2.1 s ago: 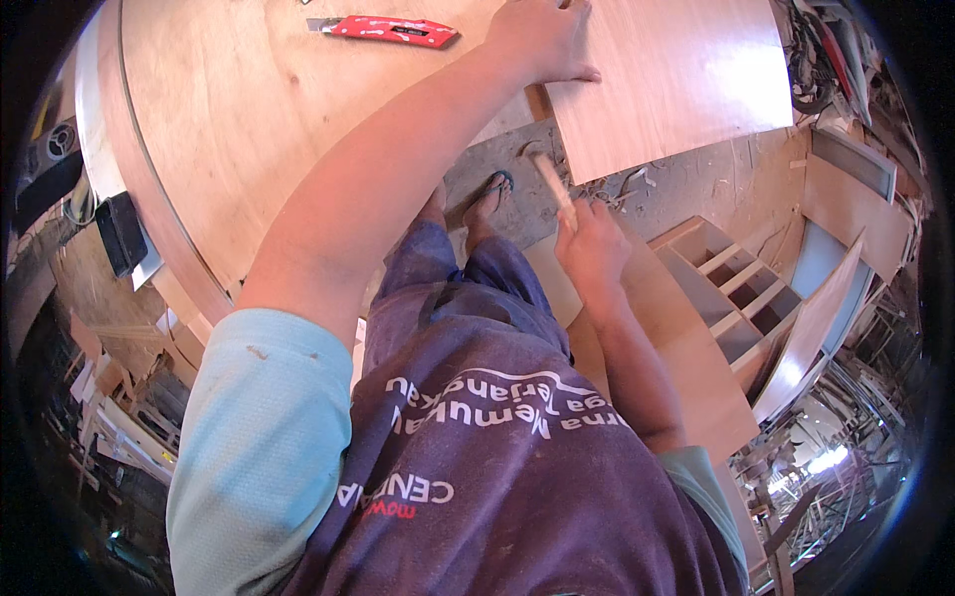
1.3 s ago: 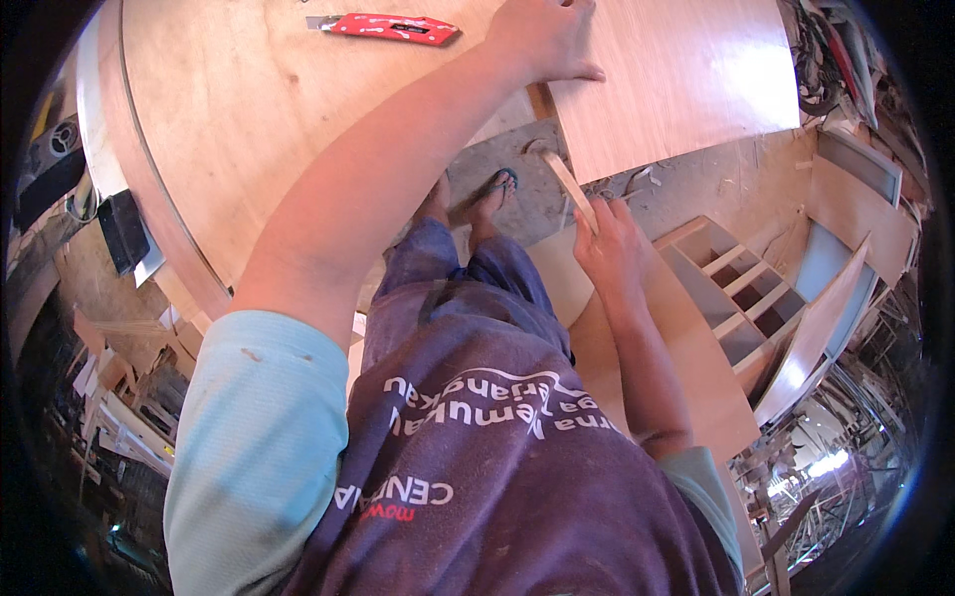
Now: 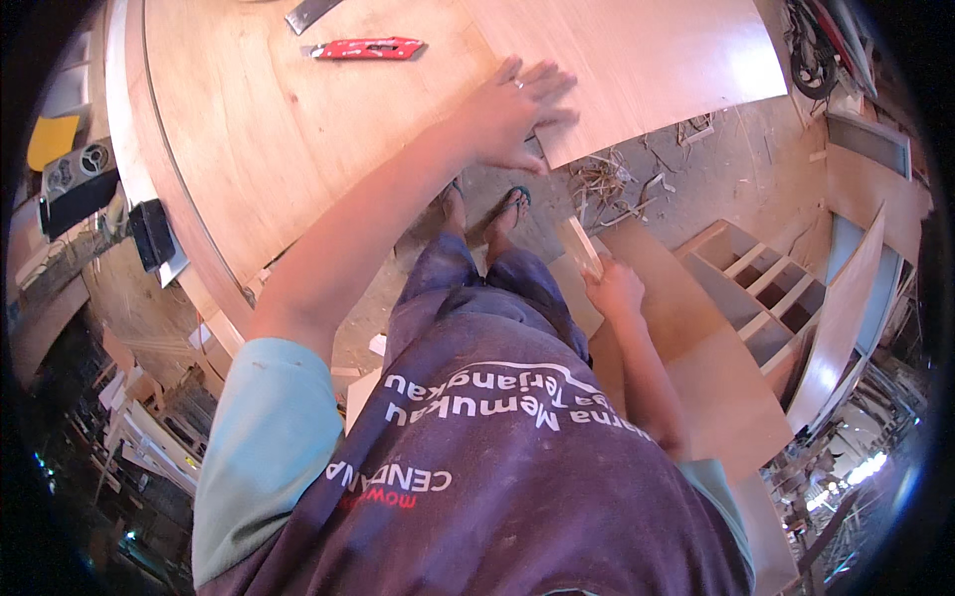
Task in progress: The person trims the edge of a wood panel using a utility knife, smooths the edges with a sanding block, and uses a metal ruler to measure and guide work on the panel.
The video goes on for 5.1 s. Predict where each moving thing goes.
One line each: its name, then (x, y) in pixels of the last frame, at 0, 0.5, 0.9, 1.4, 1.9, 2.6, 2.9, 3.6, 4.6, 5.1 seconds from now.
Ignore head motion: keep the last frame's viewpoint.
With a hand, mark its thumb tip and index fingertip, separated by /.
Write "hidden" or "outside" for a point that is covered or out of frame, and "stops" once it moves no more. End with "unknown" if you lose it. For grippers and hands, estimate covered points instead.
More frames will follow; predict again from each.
sanding block: (586, 249) (602, 257) (625, 255) (538, 171) (553, 167) (773, 93) (732, 94) (691, 104) (737, 95) (752, 131)
left hand: (538, 152)/(569, 108) (530, 161)/(558, 133) (548, 159)/(572, 123) (527, 52)/(542, 18) (509, 55)/(525, 17) (549, 151)/(543, 50) (543, 152)/(545, 41) (513, 144)/(532, 59) (539, 114)/(551, 68) (712, 86)/(728, 51)
right hand: (585, 270)/(597, 261) (602, 276)/(618, 262) (626, 260)/(645, 241) (520, 215)/(569, 157) (563, 192)/(593, 136) (753, 91)/(776, 90) (722, 100)/(748, 91) (651, 127)/(680, 103) (720, 99)/(755, 102) (767, 131)/(746, 120)

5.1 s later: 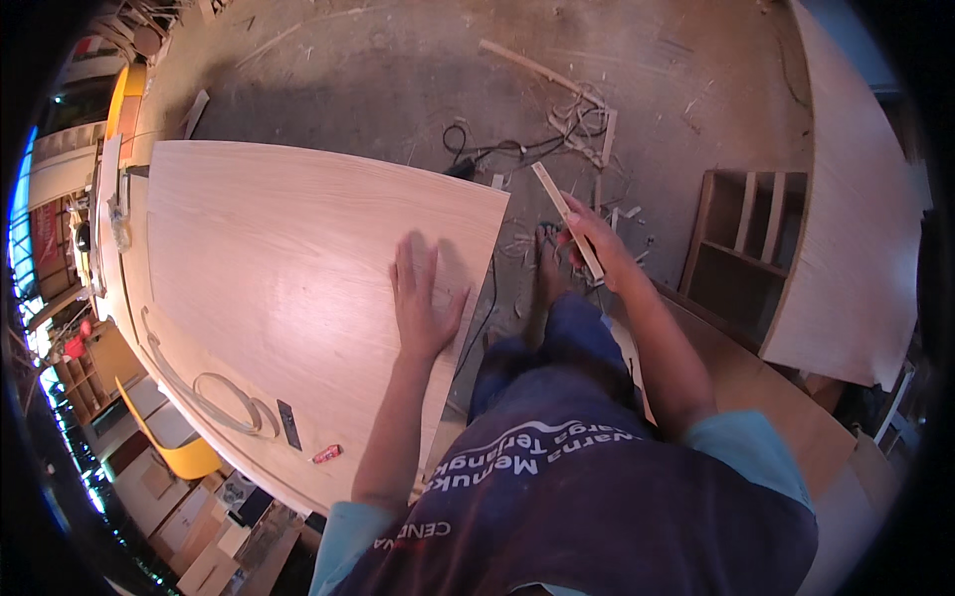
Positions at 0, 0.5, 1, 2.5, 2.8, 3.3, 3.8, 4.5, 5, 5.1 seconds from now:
large light wood panel: (306, 268) (306, 268) (306, 268) (306, 268) (306, 268) (306, 268) (306, 268) (344, 282) (289, 263) (285, 252)
sanding block: (567, 221) (542, 214) (554, 230) (563, 106) (508, 69) (355, 293) (328, 418) (323, 429) stops
left hand: (465, 290)/(434, 245) (485, 237)/(433, 148) (488, 221)/(487, 193) (500, 271)/(470, 227) (431, 370)/(390, 360) (425, 434)/(398, 434) (438, 437)/(439, 430) (440, 439)/(441, 436) (399, 438)/(402, 435) (398, 433)/(405, 433)
right hand: (570, 214)/(562, 197) (543, 207)/(530, 201) (554, 226)/(556, 220) (558, 94)/(559, 97) (497, 63)/(507, 66) (357, 324)/(347, 272) (340, 440)/(312, 404) (476, 406)/(436, 378) (468, 146)/(476, 121) (436, 145)/(450, 136)

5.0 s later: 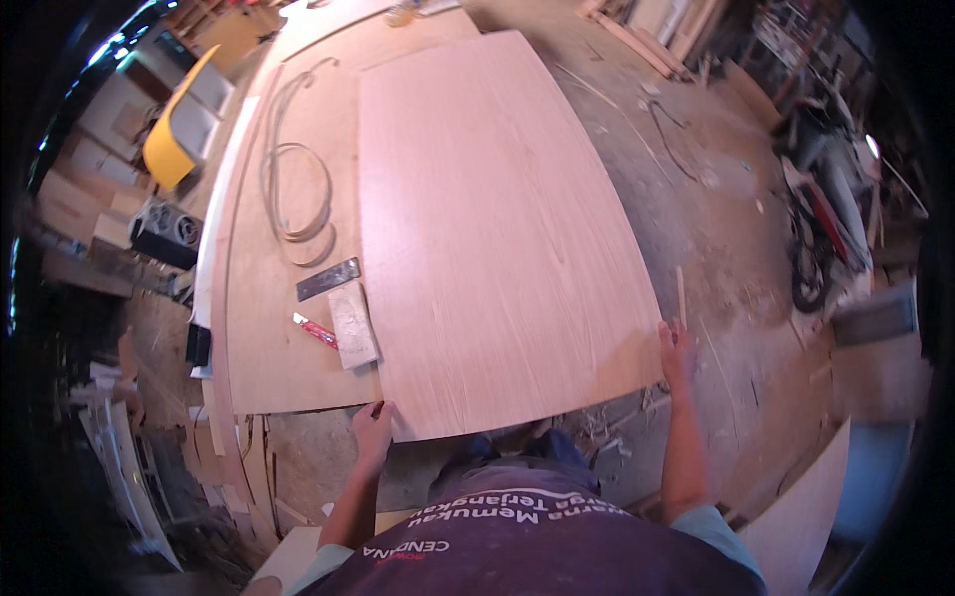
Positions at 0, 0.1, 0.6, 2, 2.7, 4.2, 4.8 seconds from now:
large light wood panel: (477, 223) (482, 215) (480, 219) (448, 157) stops
sanding block: (352, 325) (352, 325) (352, 325) (343, 319) (336, 309) (433, 84) (418, 95)
red utility knife: (318, 331) (318, 331) (318, 331) (338, 325) (337, 318) (440, 79) (423, 75)
left hand: (386, 405)/(384, 404) (390, 401)/(386, 406) (384, 398)/(376, 402) (350, 328)/(333, 352) (352, 323)/(330, 332) (450, 89)/(436, 104) (430, 90)/(428, 96)
right hand: (659, 327)/(670, 320) (646, 306)/(648, 308) (657, 305)/(666, 297) (695, 369)/(700, 366) (692, 388)/(694, 389) (710, 171)/(709, 175) (561, 18)/(560, 18)

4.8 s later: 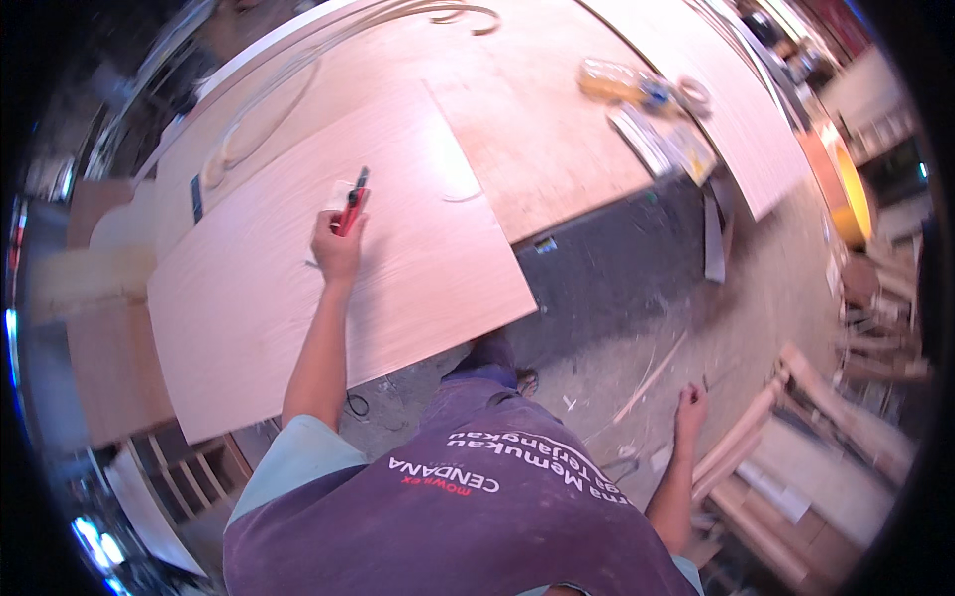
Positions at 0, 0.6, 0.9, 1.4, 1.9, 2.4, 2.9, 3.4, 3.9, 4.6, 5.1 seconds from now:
large light wood panel: (336, 261) (336, 261) (336, 261) (336, 261) (336, 261) (337, 291) (338, 293) (339, 294) (339, 293) (339, 294) (340, 267)
sanding block: (342, 206) (337, 226) stops
red utility knife: (354, 204) (490, 159) (496, 88) (437, 68) (437, 75) (435, 77) (435, 81) (444, 87) (436, 93) (435, 92) (456, 83)
left hand: (361, 218)/(343, 220) (495, 180)/(501, 182) (430, 165)/(404, 161) (422, 169)/(390, 165) (416, 231)/(389, 238) (467, 371)/(484, 355) (469, 374)/(485, 353) (465, 373)/(480, 352) stops
right hand: (685, 389)/(690, 385) (489, 161)/(480, 170) (490, 97)/(491, 97) (443, 71)/(428, 71) (446, 76)/(429, 74) (442, 77)/(427, 77) (443, 82)/(428, 80) (446, 84)/(440, 88) (438, 92)/(435, 96) (439, 91)/(435, 93) (441, 92)/(444, 90)

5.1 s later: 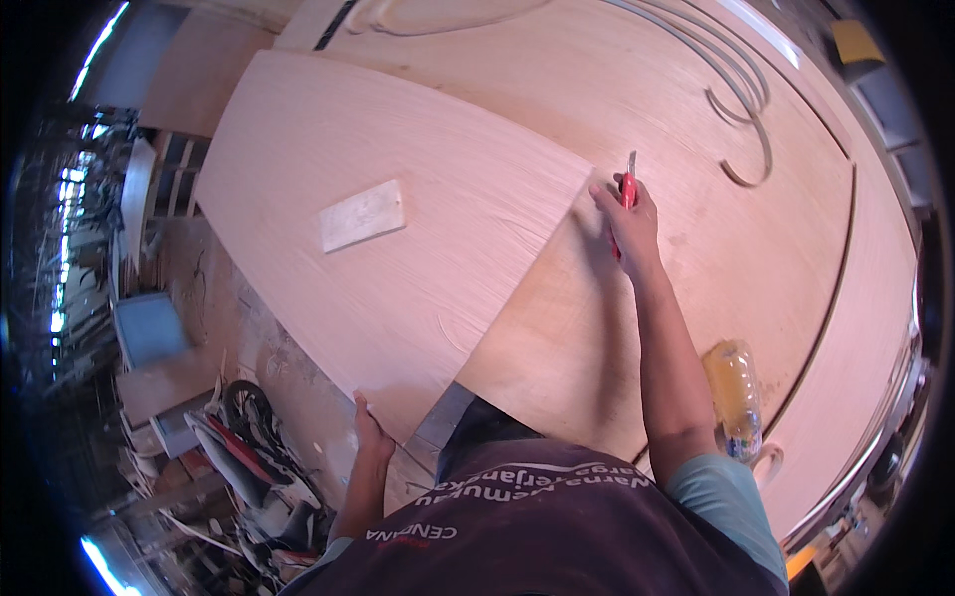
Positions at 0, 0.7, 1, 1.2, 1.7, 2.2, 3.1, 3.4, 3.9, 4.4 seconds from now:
large light wood panel: (373, 216) (323, 270) (326, 263) (325, 269) stops
red utility knife: (627, 194) (513, 344) (508, 394) (501, 407) (481, 393) (474, 394) (473, 391) (472, 389) (483, 384) (484, 379)
left hand: (354, 392)/(386, 383) (297, 412)/(320, 407) (283, 407)/(303, 405) stops
right hand: (596, 190)/(613, 182) (484, 350)/(500, 340) (487, 403)/(511, 381) (490, 417)/(500, 392) (470, 402)/(486, 391) (465, 403)/(479, 394) (464, 403)/(480, 394) (463, 401)/(480, 392) (475, 400)/(493, 394) (480, 389)/(502, 387)

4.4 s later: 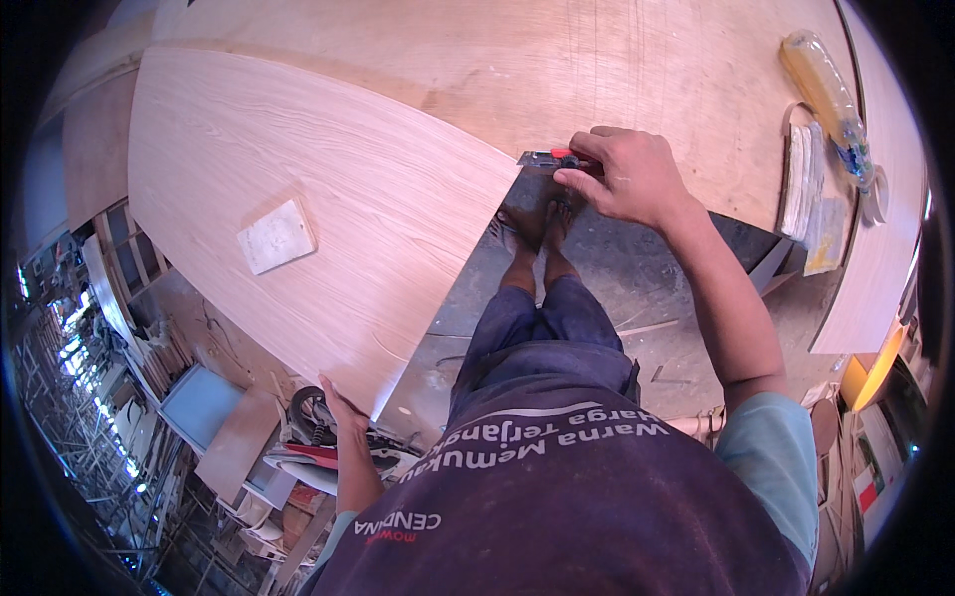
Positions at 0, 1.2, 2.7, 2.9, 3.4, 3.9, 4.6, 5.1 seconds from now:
large light wood panel: (301, 204) (301, 199) (308, 195) (311, 196) (311, 211) (303, 221) (306, 218) (303, 249)
red utility knife: (560, 159) (582, 181) (529, 193) (507, 228) (436, 348) (476, 277) (460, 323) (442, 376)
left hand: (319, 376)/(344, 362) (319, 374)/(344, 360) (326, 368)/(352, 352) (325, 368)/(353, 353) (329, 364)/(354, 349) (350, 336)/(378, 315) (335, 322)/(355, 306) (333, 319)/(355, 303)
right hand: (564, 173)/(588, 163) (575, 204)/(592, 167) (527, 201)/(532, 187) (506, 238)/(512, 225) (440, 356)/(442, 346) (477, 290)/(481, 272) (463, 335)/(466, 318) (444, 385)/(445, 371)

